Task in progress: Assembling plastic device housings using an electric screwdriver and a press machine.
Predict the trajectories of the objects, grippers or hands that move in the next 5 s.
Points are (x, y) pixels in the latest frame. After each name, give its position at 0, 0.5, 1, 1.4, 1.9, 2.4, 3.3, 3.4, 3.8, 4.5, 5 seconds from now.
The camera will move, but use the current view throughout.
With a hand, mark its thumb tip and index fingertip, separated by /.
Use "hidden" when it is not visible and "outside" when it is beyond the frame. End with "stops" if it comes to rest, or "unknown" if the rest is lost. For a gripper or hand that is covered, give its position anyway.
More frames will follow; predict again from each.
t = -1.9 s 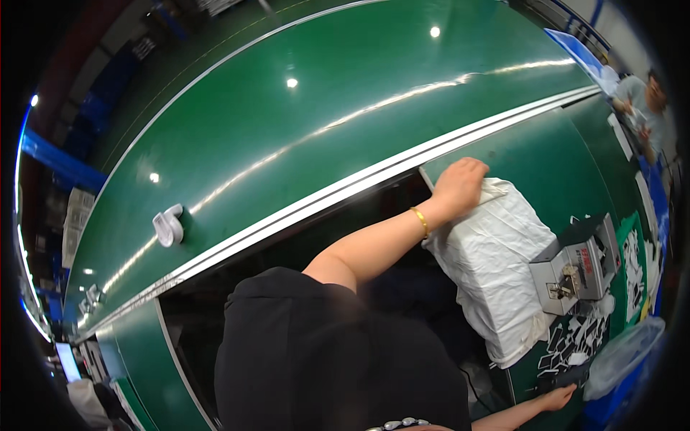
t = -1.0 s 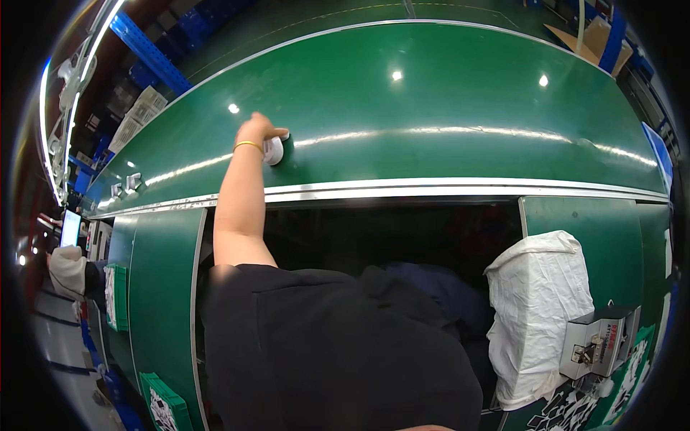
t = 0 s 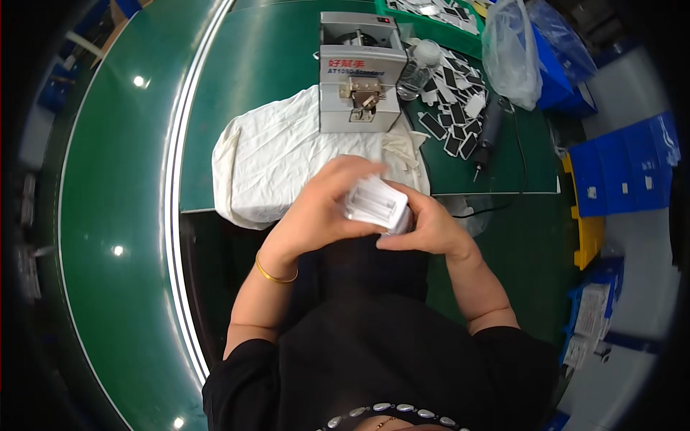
white toilet-shaped plastic housing: (377, 205) (347, 191) (358, 194) (358, 195) (362, 196) (359, 207) (361, 194) (360, 193) (366, 195) stops
small plastic battery cover: (432, 126) (428, 120) (434, 112) (350, 178) (351, 185) (352, 202) (358, 185) (357, 185) (359, 191) stops
dark electric screwdriver: (489, 131) (489, 131) (489, 131) (489, 131) (489, 131) (489, 131) (494, 137) (495, 137) (486, 83) (373, 52) (435, 101)
left hand: (373, 235)/(392, 186) (371, 224)/(331, 147) (376, 227)/(337, 158) (377, 221)/(339, 155) (377, 222)/(341, 158) (355, 208)/(329, 159) (368, 220)/(353, 161) (368, 221)/(358, 166) (367, 224)/(375, 180) stops
right hand: (381, 247)/(376, 183) (431, 134)/(438, 117) (439, 115)/(433, 96) (362, 188)/(362, 169) (367, 185)/(367, 151) (364, 199)/(370, 160) (486, 119)/(499, 125) (486, 119)/(493, 125) (486, 62)/(491, 50) (361, 10)/outside (386, 100)/(411, 47)

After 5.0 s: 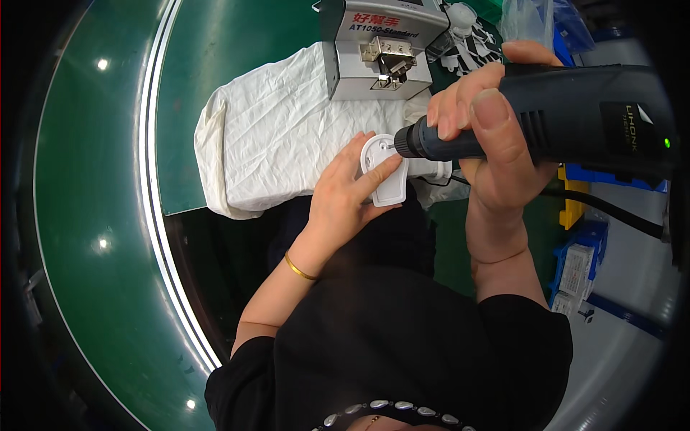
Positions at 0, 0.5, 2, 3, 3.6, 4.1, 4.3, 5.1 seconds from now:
dark electric screwdriver: (544, 116) (537, 110) (516, 104) stops
small off-white wiping rag: (417, 109) (417, 109) (417, 109) (415, 162) (371, 139) (400, 144) (410, 157) (460, 25)
left hand: (386, 203)/(400, 159) (387, 204)/(401, 160) (383, 203)/(391, 159) (390, 203)/(401, 170) (390, 205)/(407, 170) (389, 199)/(396, 154) (392, 199)/(372, 135) (390, 201)/(369, 139)
right hand: (488, 98)/(509, 31) (464, 97)/(486, 34) (511, 83)/(514, 84) (418, 147)/(405, 139) (391, 131)/(382, 120) (409, 146)/(402, 136) (414, 161)/(407, 151) (474, 23)/(467, 14)

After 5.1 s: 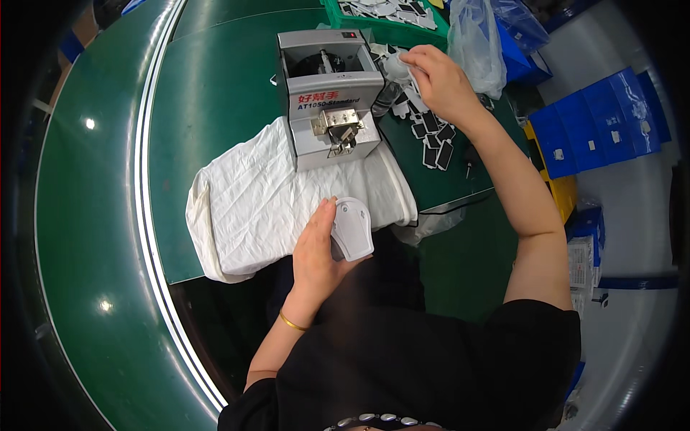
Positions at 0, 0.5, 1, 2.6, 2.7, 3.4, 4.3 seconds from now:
small off-white wiping rag: (401, 71) (404, 73) (396, 142) (375, 204) (372, 202) (378, 205) (373, 196)
left hand: (365, 251)/(332, 201) (366, 247)/(325, 195) (366, 250)/(311, 194) (364, 243)/(305, 190) stops
right hand: (413, 66)/(406, 58) (416, 64)/(403, 54) (410, 130)/(384, 120) (380, 206)/(353, 198) (378, 199)/(351, 191) (388, 201)/(359, 197) (387, 204)/(367, 207)

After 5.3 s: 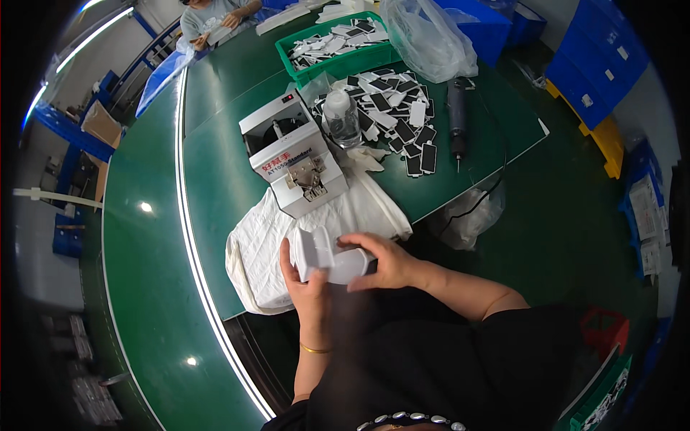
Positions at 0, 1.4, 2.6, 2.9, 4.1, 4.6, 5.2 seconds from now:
white toilet-shaped plastic housing: (329, 259) (168, 260) (144, 242) stops
left hand: (322, 265)/(285, 239) (182, 260)/(163, 270) (236, 172)/(213, 176) (220, 167)/(199, 176) stops
right hand: (349, 286)/(342, 238) (306, 261)/(302, 248) (322, 257)/(317, 244) (318, 256)/(313, 244) (321, 329)/(322, 326) (228, 268)/(226, 260) (232, 241)/(234, 243)

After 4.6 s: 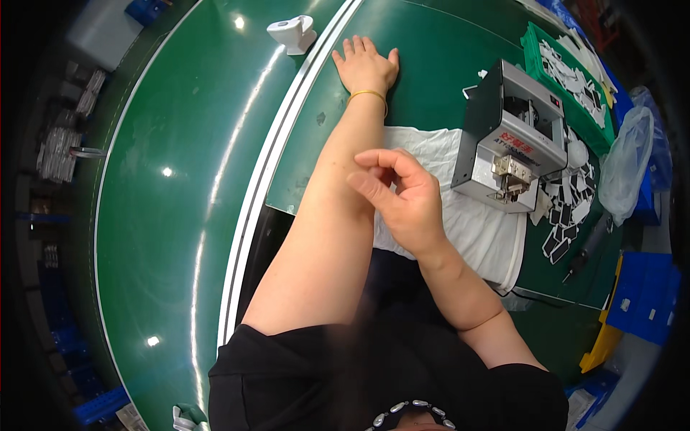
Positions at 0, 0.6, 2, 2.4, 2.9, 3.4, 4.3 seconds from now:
right hand: (358, 174)/(360, 162) (386, 149)/(380, 149) (385, 172)/(387, 173) (356, 167)/(359, 168) (352, 163)/(363, 165) (361, 233)/(370, 230) (361, 234)/(369, 232)

